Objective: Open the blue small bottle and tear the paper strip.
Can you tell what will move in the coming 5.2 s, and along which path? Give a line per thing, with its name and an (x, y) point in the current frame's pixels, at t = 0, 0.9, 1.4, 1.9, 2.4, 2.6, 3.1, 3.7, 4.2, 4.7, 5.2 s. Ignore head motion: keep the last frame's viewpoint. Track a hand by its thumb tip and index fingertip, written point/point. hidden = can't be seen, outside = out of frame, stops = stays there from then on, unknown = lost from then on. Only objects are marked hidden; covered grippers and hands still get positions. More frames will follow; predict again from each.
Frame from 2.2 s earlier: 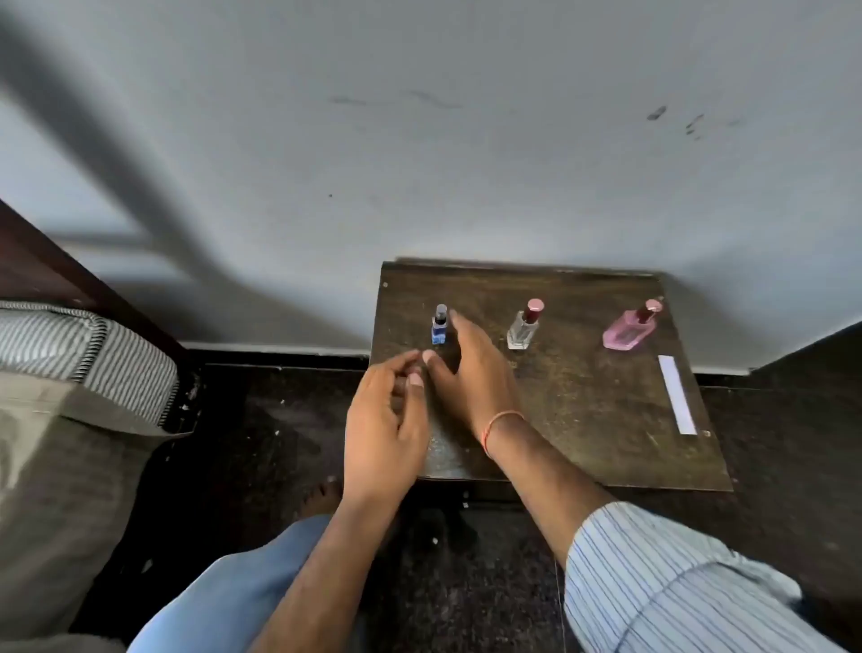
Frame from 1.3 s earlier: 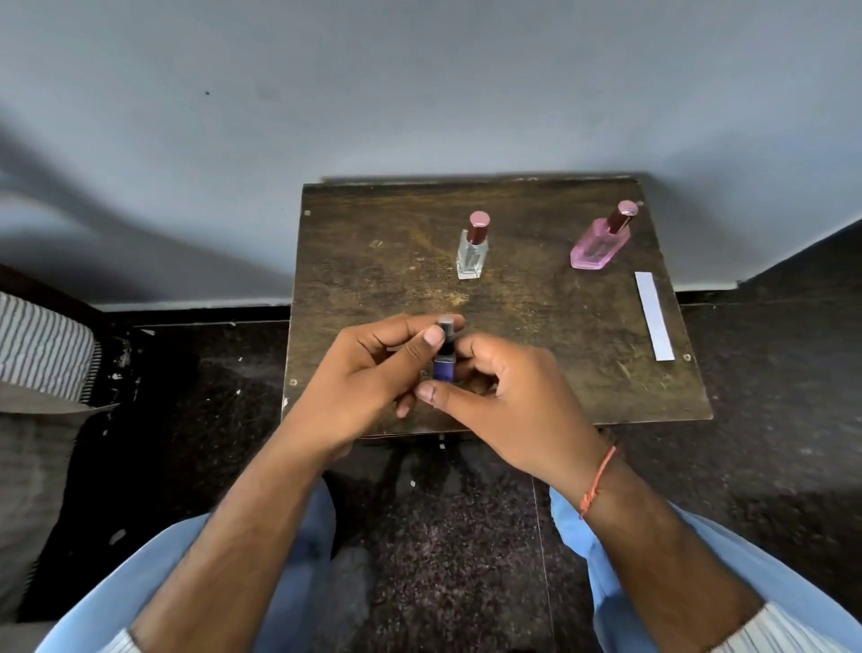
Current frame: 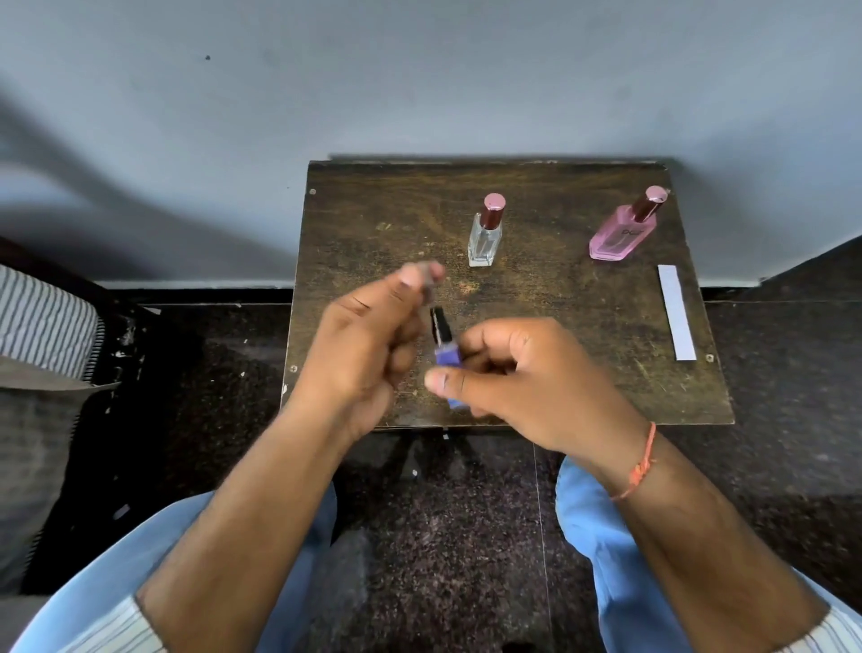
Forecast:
small blue spray bottle: (447, 358) (494, 344) stops
small clear plastic cap: (426, 276) (396, 343) stops
stack of white paper strips: (676, 312) (676, 312) (676, 312) (708, 310) (703, 245) (619, 244) (485, 263) (445, 272) (436, 303) (464, 319) (439, 327)
left hand: (409, 276)/(437, 279) (402, 344)/(398, 329) (427, 325)/(420, 278) (450, 306)/(453, 276) (448, 297)/(456, 279) (466, 290)/(471, 275) (454, 299)/(476, 278) (441, 310)/(444, 306) (435, 328)/(438, 325) (443, 344)/(426, 342) (424, 306)/(431, 273)
right hand: (434, 378)/(443, 368) (478, 363)/(485, 339) (557, 360)/(567, 324) (691, 332)/(708, 340) (673, 286)/(680, 294) (609, 290)/(609, 304) (505, 316)/(502, 331) (455, 305)/(457, 290) (467, 304)/(462, 294) (468, 304)/(461, 302) (437, 327)/(432, 316)

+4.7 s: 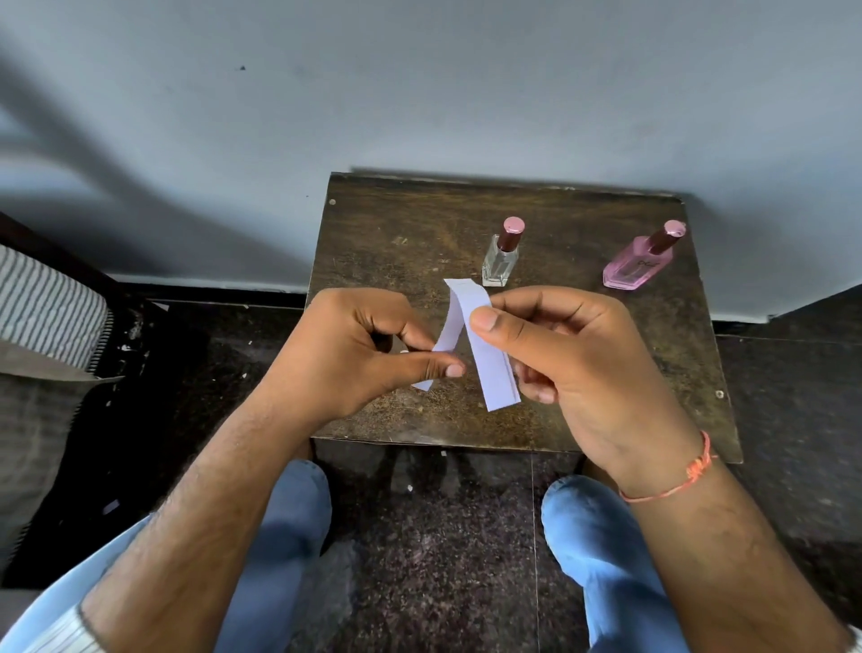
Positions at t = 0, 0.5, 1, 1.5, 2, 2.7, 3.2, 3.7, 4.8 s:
stack of white paper strips: (486, 343) (457, 348) (462, 368) (460, 385) (472, 401) (700, 360) (720, 369) (701, 361) (701, 361)
single white paper strip: (443, 342) hidden hidden hidden (411, 293) (436, 346) (415, 339) (438, 345) (429, 320)
left hand: (456, 363)/(438, 360) (439, 324)/(448, 291) (438, 319)/(447, 286) (440, 322)/(453, 299) (417, 302)/(428, 295) (451, 307)/(459, 287) (431, 299)/(462, 293) (441, 320)/(478, 297) (425, 301)/(445, 289)
right hand: (485, 326)/(478, 323) (453, 347)/(448, 335) (454, 346)/(449, 355) (451, 361)/(450, 375) (456, 385)/(461, 398) (680, 334)/(678, 339) (691, 340)/(699, 326) (640, 302)/(640, 293) (546, 363)/(523, 321)

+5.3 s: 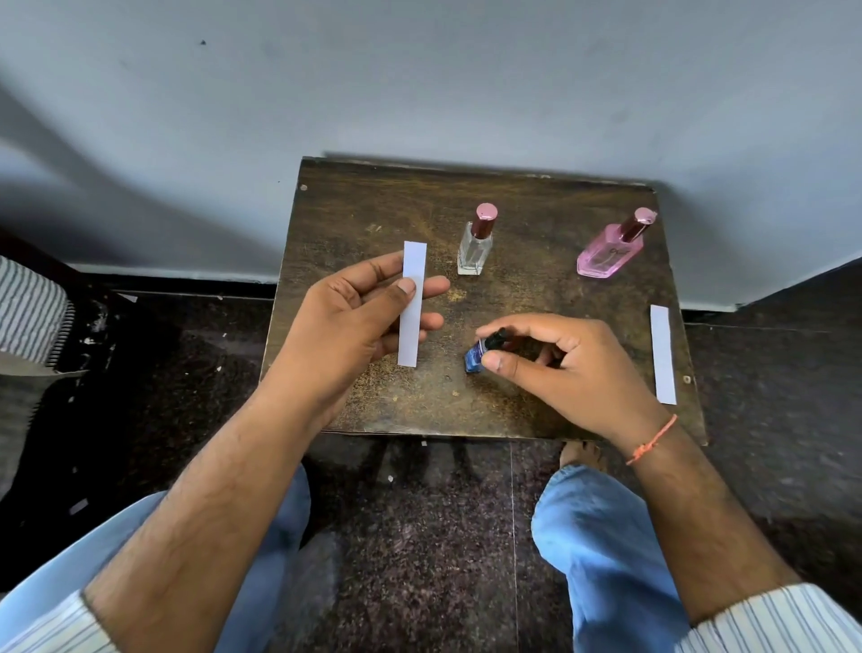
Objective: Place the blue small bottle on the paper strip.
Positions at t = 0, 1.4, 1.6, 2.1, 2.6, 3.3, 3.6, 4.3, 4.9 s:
small blue spray bottle: (481, 353) (508, 325) (525, 328) (539, 324) (545, 321) (544, 321) (544, 323) hidden hidden
single white paper strip: (411, 304) (428, 315) (445, 330) (458, 336) stops
left hand: (407, 285)/(419, 262) (424, 298)/(440, 277) (442, 314)/(458, 293) (452, 323)/(473, 297) (453, 325)/(474, 300) (453, 325)/(471, 292) stops
right hand: (491, 358)/(484, 335) (509, 294)/(494, 294) (528, 263)/(495, 315) (504, 289)/(503, 298) (510, 282)/(508, 294) (509, 279)/(503, 299) (509, 290)/(500, 297) (511, 280)/(499, 302) (515, 286)/(496, 297)

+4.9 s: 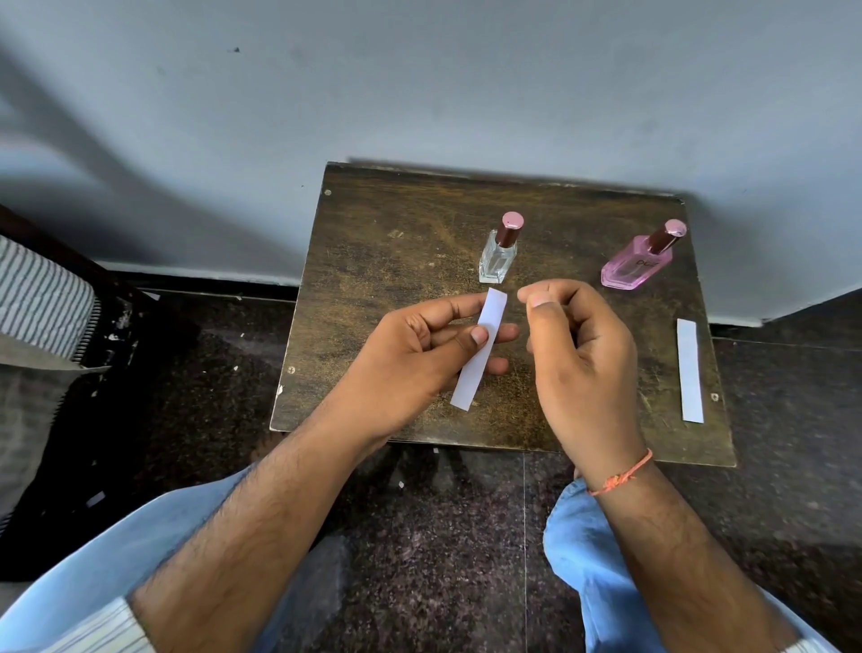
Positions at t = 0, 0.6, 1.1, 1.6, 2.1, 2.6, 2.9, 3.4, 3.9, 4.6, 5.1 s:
small blue spray bottle: hidden (549, 309) (543, 355) (534, 356) stops
small clear plastic cap: hidden hidden hidden hidden hidden hidden (396, 353) (382, 338) (354, 326) (414, 319) (482, 340)
single white paper strip: (480, 350) (451, 324) (449, 322) (436, 322) (399, 309) (399, 308) (421, 304) (399, 323) (386, 320) (390, 295) (390, 295)
left hand: (476, 335)/(495, 302) (449, 308)/(465, 277) (447, 308)/(465, 279) (436, 306)/(451, 278) (392, 298)/(408, 271) (355, 274)/(386, 266) (388, 354)/(396, 310) (384, 344)/(387, 329) (356, 331)/(358, 316) (418, 329)/(421, 320) (485, 350)/(488, 339)
right hand: (542, 296)/(521, 308) (546, 324)/(537, 302) (523, 379)/(540, 347) (512, 373)/(551, 306) (431, 317)/(440, 301) (406, 314)/(413, 288) (432, 308)/(432, 290) (408, 317)/(417, 307) (391, 314)/(411, 314) (437, 432)/(485, 450) (539, 394)/(568, 353)

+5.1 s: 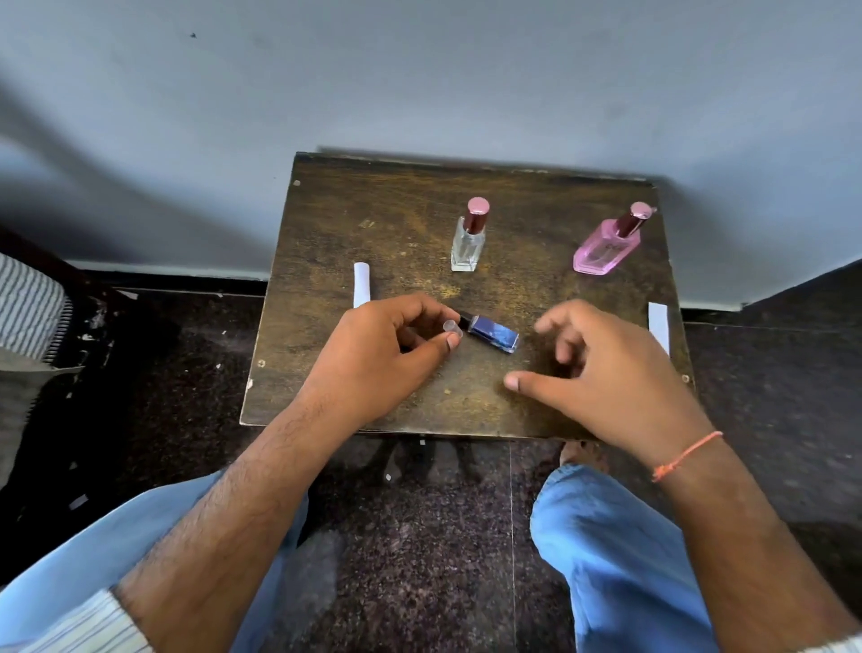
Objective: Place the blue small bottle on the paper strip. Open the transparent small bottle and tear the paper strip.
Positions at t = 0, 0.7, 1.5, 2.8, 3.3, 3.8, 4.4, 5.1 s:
small blue spray bottle: (490, 331) (468, 322) (460, 319) (354, 245) (349, 251) (350, 258) stops
small clear plastic cap: (451, 327) (407, 295) (416, 303) (363, 221) (355, 228) stops
single white paper strip: (361, 287) (361, 287) (361, 287) (343, 311) (332, 313) (321, 317) (351, 306) (351, 306)
left hand: (455, 337)/(457, 326) (411, 297)/(414, 290) (415, 316)/(423, 304) (359, 349)/(361, 298) (357, 348)/(362, 295) (350, 331)/(353, 286) (398, 314)/(405, 297) (449, 318)/(460, 302)
right hand: (508, 380)/(538, 338) (475, 339)/(477, 316) (469, 334)/(471, 309) (371, 259)/(375, 240) (367, 261)/(371, 238) (367, 279)/(371, 239) (432, 304)/(449, 304) (481, 284)/(509, 221)

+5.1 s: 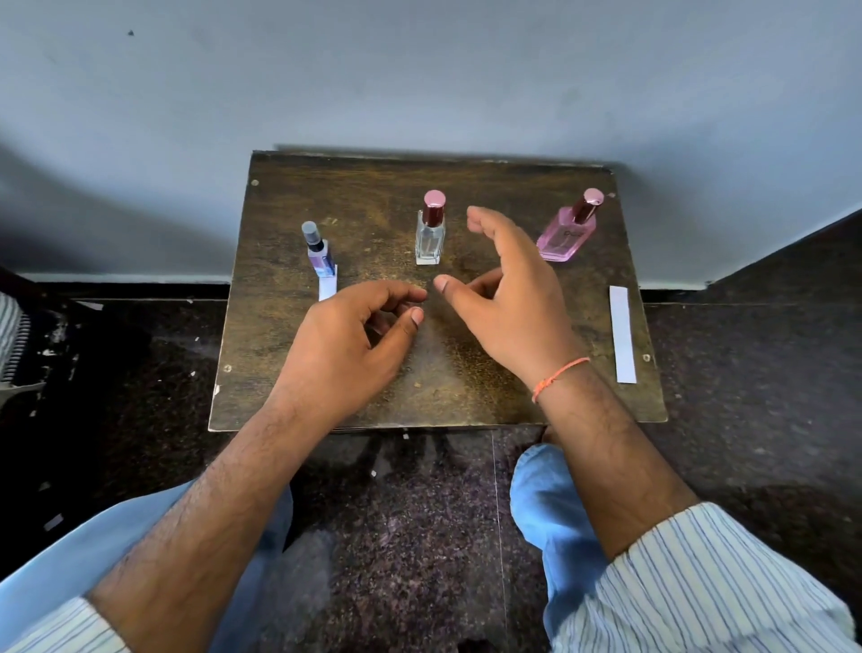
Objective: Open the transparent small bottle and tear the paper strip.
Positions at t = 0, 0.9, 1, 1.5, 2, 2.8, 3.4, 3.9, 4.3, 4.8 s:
stack of white paper strips: (622, 334) (622, 334) (622, 334) (622, 334) (622, 334) (622, 334) (622, 334) (622, 333) (647, 316) (475, 302)
small transparent glass bottle: (430, 240) (414, 276) (410, 286) (422, 307) (445, 282) (433, 269) stops
metallic pink bottle cap: (434, 207) (419, 238) (413, 246) (405, 268) (402, 314) (394, 366) (394, 366) (394, 366) (394, 366) hidden
left hand: (414, 313)/(423, 296) (367, 285)/(370, 263) (372, 279)/(365, 242) (400, 281)/(403, 259) (401, 329)/(402, 308) (398, 379)/(397, 332) (402, 323)/(405, 306) (406, 316)/(409, 303) (417, 312)/(422, 299) (432, 327)/(434, 311)
right hand: (444, 277)/(469, 214) (420, 282)/(423, 248) (415, 291)/(419, 254) (430, 313)/(425, 277) (454, 291)/(451, 257) (441, 280)/(437, 240) (531, 309)/(529, 273) (607, 333)/(648, 316) (638, 323)/(651, 319) (480, 316)/(484, 316)

